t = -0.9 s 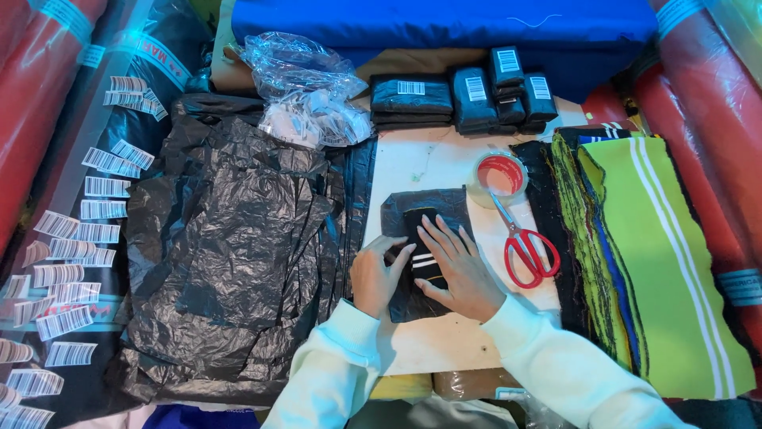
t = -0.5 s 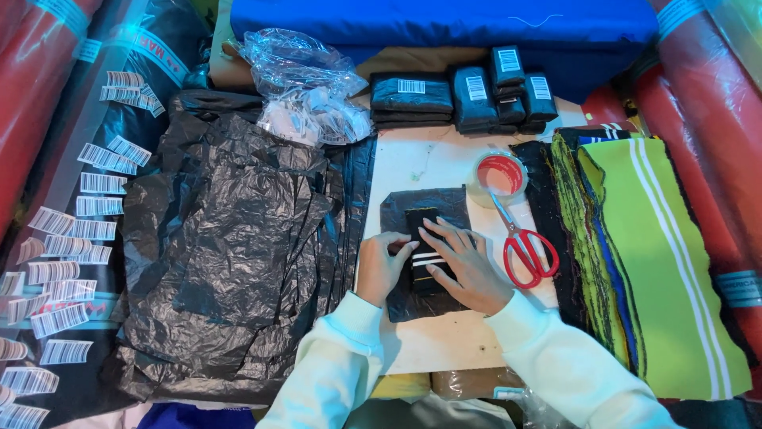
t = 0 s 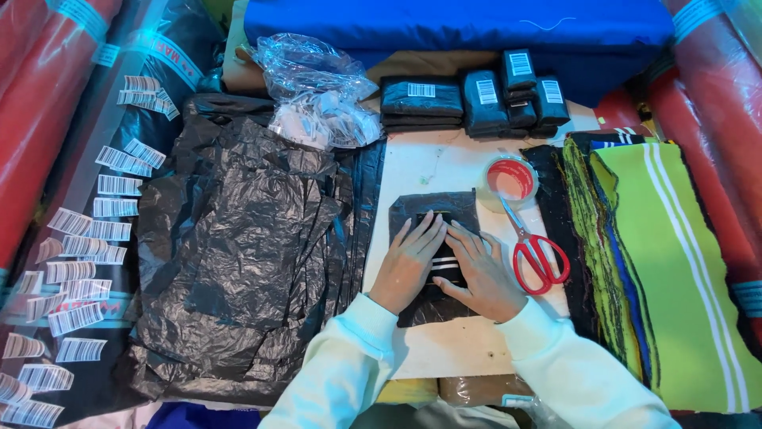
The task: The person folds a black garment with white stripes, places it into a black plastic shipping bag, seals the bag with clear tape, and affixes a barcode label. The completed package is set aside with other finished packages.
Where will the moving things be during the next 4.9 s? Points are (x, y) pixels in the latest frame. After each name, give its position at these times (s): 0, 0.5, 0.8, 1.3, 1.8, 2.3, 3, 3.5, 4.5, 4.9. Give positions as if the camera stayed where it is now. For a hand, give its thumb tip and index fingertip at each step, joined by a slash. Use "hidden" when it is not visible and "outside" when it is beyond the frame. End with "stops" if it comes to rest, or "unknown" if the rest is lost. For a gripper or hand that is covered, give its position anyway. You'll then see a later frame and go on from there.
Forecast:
left hand: (432, 251)/(445, 224) (450, 266)/(444, 226) (456, 277)/(447, 226) (455, 279)/(445, 226) (455, 280)/(435, 222) (412, 252)/(441, 224) (433, 250)/(434, 242) (438, 257)/(441, 244) (446, 280)/(440, 259) (430, 264)/(431, 261)
right hand: (432, 279)/(442, 242) (464, 273)/(472, 236) (473, 263)/(487, 231) (457, 263)/(452, 234) (447, 267)/(438, 235) (441, 273)/(437, 237) (440, 293)/(444, 269) (473, 252)/(467, 238) (461, 288)/(462, 285) (466, 292)/(471, 272)

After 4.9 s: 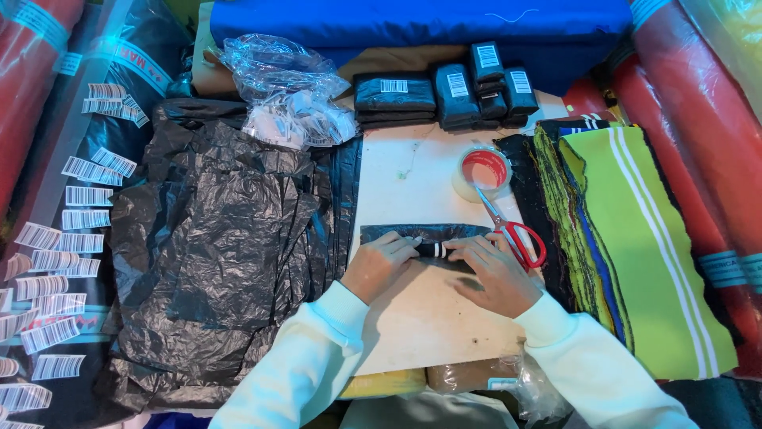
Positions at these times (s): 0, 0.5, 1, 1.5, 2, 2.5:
left hand: (412, 258)/(413, 254) (409, 245)/(411, 239) (411, 241)/(401, 222) (407, 239)/(406, 224) (427, 278)/(419, 241) (430, 282)/(417, 237)
right hand: (448, 282)/(452, 263) (452, 247)/(450, 246) (453, 239)/(451, 238) (447, 238)/(454, 236) (434, 264)/(436, 265) (434, 268)/(426, 239)

